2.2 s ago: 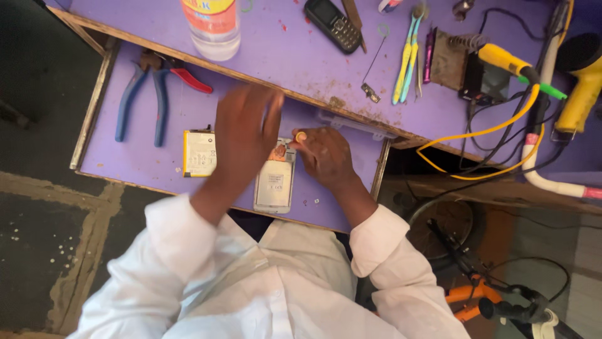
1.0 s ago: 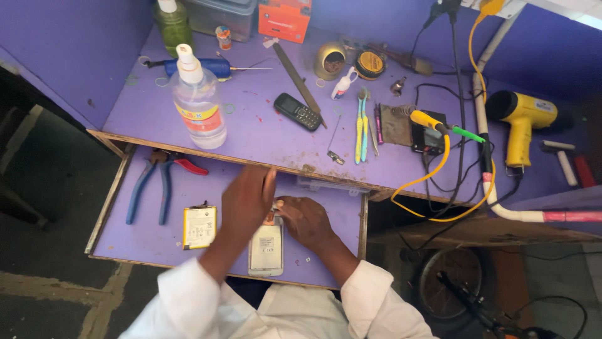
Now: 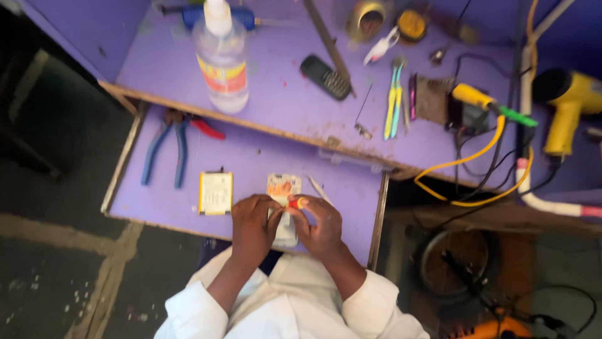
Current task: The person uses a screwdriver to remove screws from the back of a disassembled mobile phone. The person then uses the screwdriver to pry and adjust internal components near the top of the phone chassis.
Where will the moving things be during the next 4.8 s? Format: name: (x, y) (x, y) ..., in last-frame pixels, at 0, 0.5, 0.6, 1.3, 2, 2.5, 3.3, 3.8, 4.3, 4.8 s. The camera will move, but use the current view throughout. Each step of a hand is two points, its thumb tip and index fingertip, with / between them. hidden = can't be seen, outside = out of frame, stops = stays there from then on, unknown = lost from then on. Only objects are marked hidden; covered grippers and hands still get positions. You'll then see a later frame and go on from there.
small red and yellow screwdriver: (295, 203) (308, 214) (309, 214) (304, 207) (294, 199) (276, 167) (275, 172) stops
left hand: (282, 211)/(276, 209) (284, 217)/(282, 212) (285, 218)/(281, 213) (282, 212)/(276, 208) (279, 205)/(274, 203) (263, 194)/(269, 175) (264, 192)/(268, 177) (273, 185)/(268, 177) stops
right hand: (288, 209)/(304, 201) (303, 217)/(311, 212) (304, 216)/(310, 211) (298, 211)/(311, 204) (292, 203)/(296, 197) (272, 175)/(283, 164) (265, 181)/(280, 168) (276, 181)/(278, 169) (269, 179)/(282, 168) (273, 178)/(283, 169)

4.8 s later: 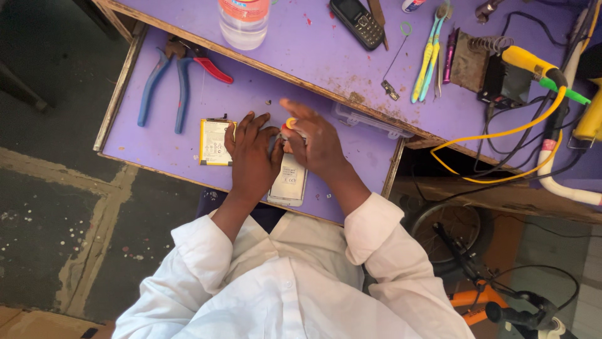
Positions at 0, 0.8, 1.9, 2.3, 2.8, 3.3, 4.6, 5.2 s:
small red and yellow screwdriver: (290, 125) (285, 122) (289, 123) (291, 121) (287, 120) (289, 122) (293, 182) (303, 190)
white phone battery with yellow edges: (217, 142) (217, 142) (217, 142) (217, 142) (217, 142) (217, 142) (223, 140) (270, 148)
opened white smartphone chassis: (289, 169) (289, 169) (289, 169) (289, 169) (289, 169) (289, 169) (289, 169) (303, 165)
left hand: (280, 142)/(276, 131) (279, 141)/(275, 130) (279, 142)/(275, 129) (279, 144)/(275, 131) (280, 144)/(275, 132) (280, 142)/(275, 131) (241, 158)/(203, 120) (265, 148)/(260, 144)
right hand: (283, 131)/(296, 123) (277, 135)/(290, 123) (274, 137)/(293, 122) (281, 128)/(293, 113) (280, 130)/(295, 117) (282, 137)/(299, 122) (264, 210)/(298, 153) (275, 201)/(313, 170)

